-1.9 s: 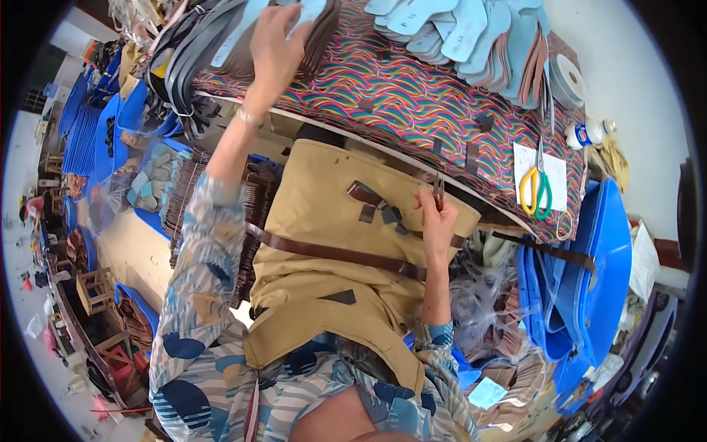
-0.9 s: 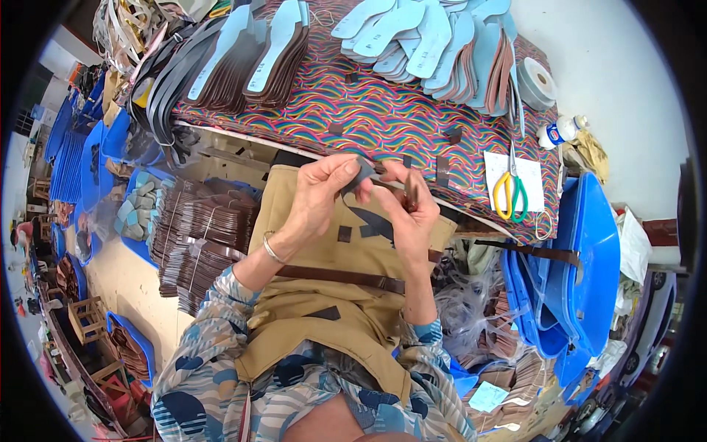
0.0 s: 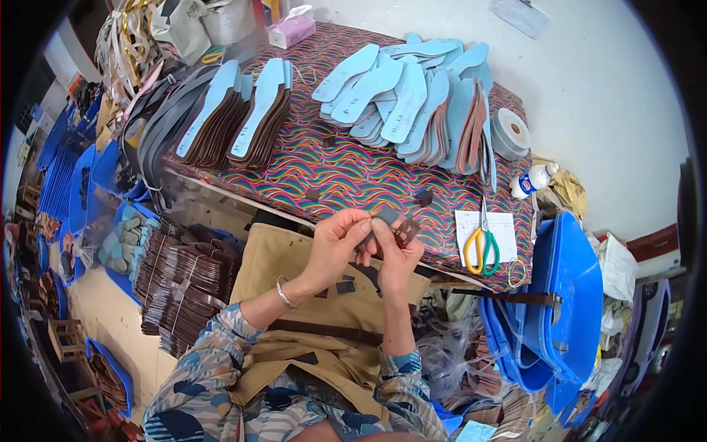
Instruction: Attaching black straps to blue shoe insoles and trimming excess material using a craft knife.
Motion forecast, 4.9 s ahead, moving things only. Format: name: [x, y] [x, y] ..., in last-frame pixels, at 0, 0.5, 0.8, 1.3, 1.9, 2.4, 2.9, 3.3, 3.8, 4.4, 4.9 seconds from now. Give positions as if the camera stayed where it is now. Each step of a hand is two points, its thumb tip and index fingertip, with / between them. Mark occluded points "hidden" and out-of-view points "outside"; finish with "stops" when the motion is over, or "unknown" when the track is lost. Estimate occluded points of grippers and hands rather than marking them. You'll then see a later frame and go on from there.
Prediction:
small brown-handled thread snips: [407, 230] [512, 208] [515, 197] [518, 182] [466, 261] [443, 250] [354, 246] [345, 255] [349, 251] [499, 286] [400, 269]
long black and brown strap: [383, 219] [436, 236] [413, 229] [449, 231] [451, 241] [420, 232] [414, 267] [410, 268] [415, 271] [472, 267] [375, 253]
bunch of light blue insoles: [475, 127] [475, 127] [476, 125] [506, 132] [449, 162] [374, 165] [373, 170] [372, 172] [375, 185] [381, 174] [381, 174]
light blue insole stamped 929 40: hidden hidden hidden hidden hidden [369, 154] [371, 162] [371, 160] [362, 159] [342, 194] [335, 241]
left hand: [364, 222]/[373, 222] [368, 291]/[383, 285] [380, 245]/[389, 231] [353, 227]/[362, 225] [418, 167]/[430, 175] [370, 189]/[372, 167] [369, 197]/[352, 160] [372, 192]/[367, 153] [363, 186]/[368, 143] [351, 216]/[362, 205] [339, 245]/[354, 247]
right hand: [375, 226]/[377, 219] [489, 191]/[487, 195] [450, 159]/[454, 156] [502, 169]/[497, 176] [450, 237]/[445, 240] [417, 236]/[410, 239] [364, 238]/[364, 230] [357, 248]/[356, 235] [360, 242]/[361, 234] [459, 262]/[451, 253] [375, 259]/[377, 247]

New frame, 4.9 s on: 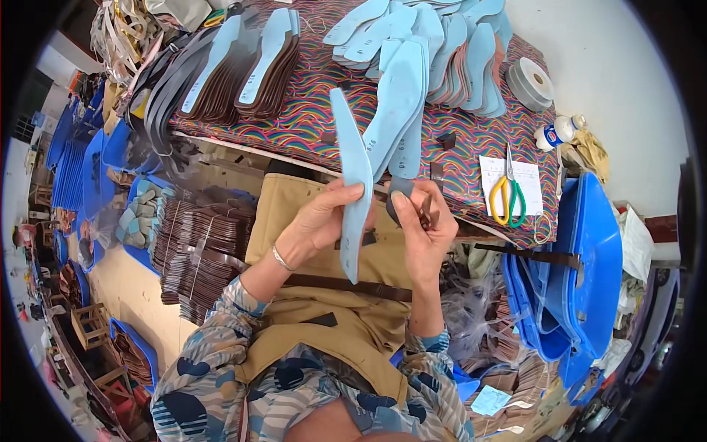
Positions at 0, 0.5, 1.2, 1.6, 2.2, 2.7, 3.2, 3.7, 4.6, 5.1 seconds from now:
small brown-handled thread snips: [425, 212] [427, 208] [431, 191] [396, 256] [413, 231] [432, 244] [442, 211] [443, 200] [410, 253] [416, 251]
long black and brown strap: [398, 193] [400, 204] [397, 218] [386, 200] [391, 183] [389, 171] [401, 210] [404, 222] [370, 199] [389, 230]
light blue insole stamped 929 40: [353, 182] [362, 189] [367, 188] [360, 172] [355, 156] [356, 156] [379, 187] [388, 193] [310, 180] [346, 231]
left hand: [358, 186]/[375, 189] [369, 203]/[372, 188] [375, 180]/[384, 179] [369, 155]/[386, 158] [373, 164]/[395, 172] [383, 186]/[395, 197] [403, 239]/[408, 230] [402, 249]/[404, 244] [357, 181]/[371, 187] [364, 247]/[391, 196]
right hand: [397, 200]/[399, 188] [400, 196]/[406, 191] [402, 187]/[400, 185] [381, 234]/[383, 217] [395, 215]/[391, 208] [409, 227]/[404, 219] [409, 203]/[408, 197] [413, 183]/[417, 204] [387, 236]/[388, 236] [398, 244]/[400, 232]

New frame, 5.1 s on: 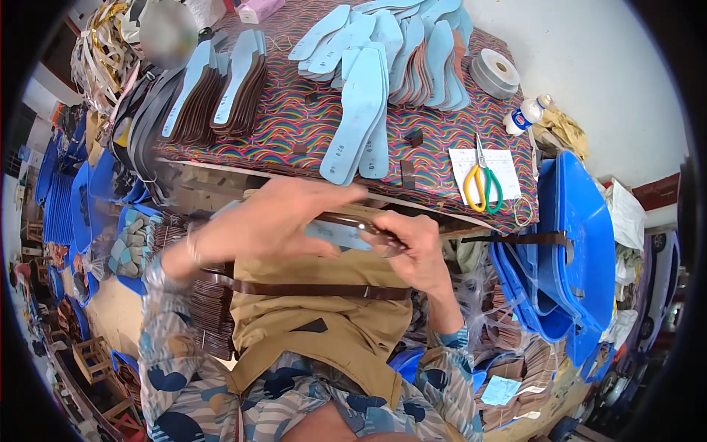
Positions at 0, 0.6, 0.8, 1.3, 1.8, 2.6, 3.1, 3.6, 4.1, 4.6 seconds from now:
small brown-handled thread snips: [391, 243] [463, 243] [434, 256] [400, 244] [395, 252] [414, 212] [408, 226] [407, 244] [432, 244] [408, 231]
long black and brown strap: [360, 225] [382, 243] [375, 234] [365, 256] [358, 232] [364, 225] [357, 215] [361, 208] [381, 212] [366, 204]
light blue insole stamped 929 40: [320, 231] [331, 244] [330, 250] [339, 238] [345, 241] [327, 208] [323, 212] [332, 236] [333, 222] [316, 203]
left hand: [338, 243]/[357, 192] [340, 261]/[346, 249] [352, 244]/[359, 241] [342, 181]/[360, 190] [345, 170]/[366, 180] [349, 212]/[366, 203] [331, 185]/[346, 186] [324, 188]/[339, 190] [328, 182]/[344, 185] [323, 172]/[330, 170]
right hand: [372, 238]/[372, 227] [423, 251]/[427, 243] [389, 255]/[393, 249] [365, 242]/[364, 236] [367, 245]/[364, 245] [378, 215]/[375, 208] [389, 225]/[389, 218] [373, 229]/[383, 210] [408, 231]/[407, 231] [375, 219]/[384, 184]

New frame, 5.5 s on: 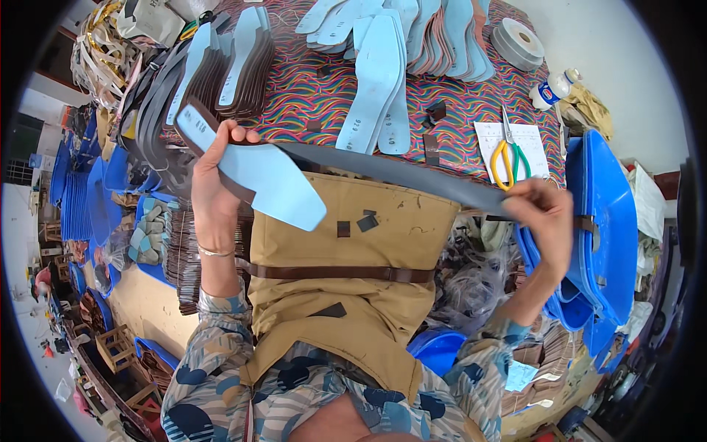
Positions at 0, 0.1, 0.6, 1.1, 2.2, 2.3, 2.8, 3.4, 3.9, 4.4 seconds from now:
small brown-handled thread snips: [563, 147] [576, 139] [475, 161] [346, 194] hidden hidden hidden [335, 196] [352, 233] [371, 214]
long black and brown strap: [398, 173] [413, 140] [403, 148] [379, 162] [336, 193] [333, 194] [338, 204] hidden hidden hidden
light blue insole stamped 929 40: [252, 168] [264, 176] [311, 178] [296, 188] [298, 216] [294, 222] [297, 229] [277, 222] [277, 206] [299, 194]
left hand: [224, 129]/[234, 127] [233, 137]/[243, 138] [285, 133]/[293, 135] [281, 146]/[289, 146] [266, 178]/[277, 179] [264, 186]/[273, 185] [271, 192]/[280, 191] [259, 189]/[269, 183] [285, 181]/[292, 174] [316, 193]/[318, 168]
right hand: [507, 199]/[509, 190] [546, 140]/[547, 139] [376, 192]/[360, 189] [360, 201]/[348, 194] [353, 219]/[343, 213] [348, 220]/[338, 215] [346, 221]/[337, 223] [336, 205]/[333, 204] [357, 223]/[351, 215] [341, 217]/[356, 222]

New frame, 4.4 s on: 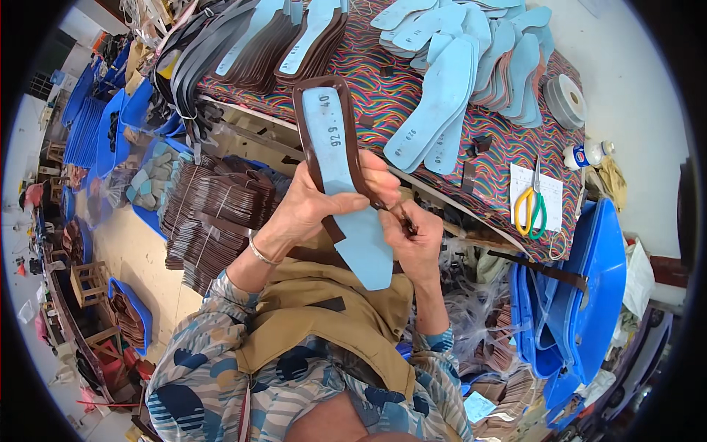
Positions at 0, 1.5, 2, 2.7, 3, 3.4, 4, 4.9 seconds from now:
small brown-handled thread snips: [405, 223] [437, 210] [411, 216] [387, 245] [437, 224] [437, 196] [390, 195] [474, 200]
long black and brown strap: hidden hidden hidden hidden [343, 205] [343, 205] [347, 206] [405, 183]
light blue insole stamped 929 40: [344, 186] [373, 240] [357, 212] [348, 213] [375, 216] [324, 15] [307, 28] [307, 28]
left hand: [368, 191]/[375, 167] [393, 183]/[407, 208] [356, 120]/[376, 163] [348, 130]/[371, 143] [346, 156]/[361, 132] [300, 43]/[294, 31] [333, 194]/[351, 184] [361, 159]/[372, 159]
right hand: [376, 219]/[388, 227] [414, 189]/[424, 209] [385, 209]/[387, 218] [361, 227]/[379, 246] [391, 215]/[392, 228] [419, 188]/[406, 213] [379, 196]/[377, 202] [446, 204]/[444, 181]

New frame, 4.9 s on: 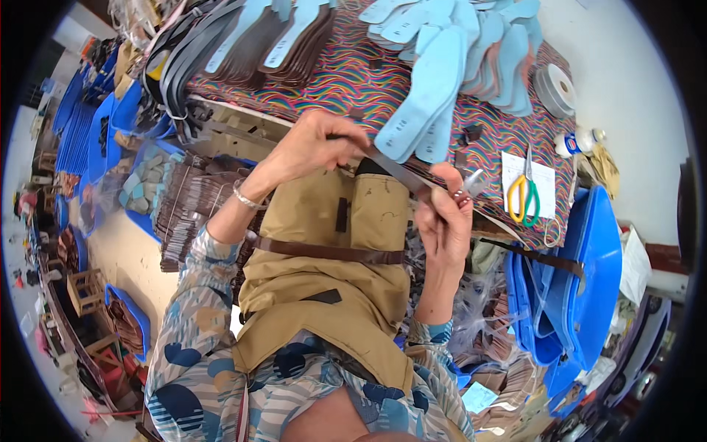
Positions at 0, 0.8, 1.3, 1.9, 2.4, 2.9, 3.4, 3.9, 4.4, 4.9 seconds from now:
small brown-handled thread snips: [467, 188] [548, 222] [584, 257] [596, 337] [409, 175] [412, 173] [417, 158] [465, 204] [457, 192] [470, 178]
long black and brown strap: [398, 171] [469, 217] [475, 271] [541, 307] [425, 160] [423, 159] [424, 147] [442, 181] [428, 171] [426, 179]
light blue stamped insole: [423, 94] [423, 94] [423, 94] [423, 94] [430, 91] [427, 76] [405, 36] [390, 159] [380, 165] [386, 176]
left hand: [353, 151]/[363, 151] [352, 245]/[353, 254] [343, 290]/[336, 296] [410, 155]/[398, 122] [420, 139]/[400, 112] [409, 98]/[405, 94] [357, 103]/[395, 54] [383, 193]/[411, 173] [388, 177]/[392, 168] [397, 187]/[401, 178]
right hand: [439, 192]/[436, 171] [534, 200]/[534, 200] [586, 241]/[579, 241] [589, 297]/[585, 296] [418, 169]/[422, 158] [419, 172]/[421, 160] [422, 158]/[427, 152] [442, 185]/[442, 176] [424, 177]/[425, 166] [426, 178]/[424, 179]

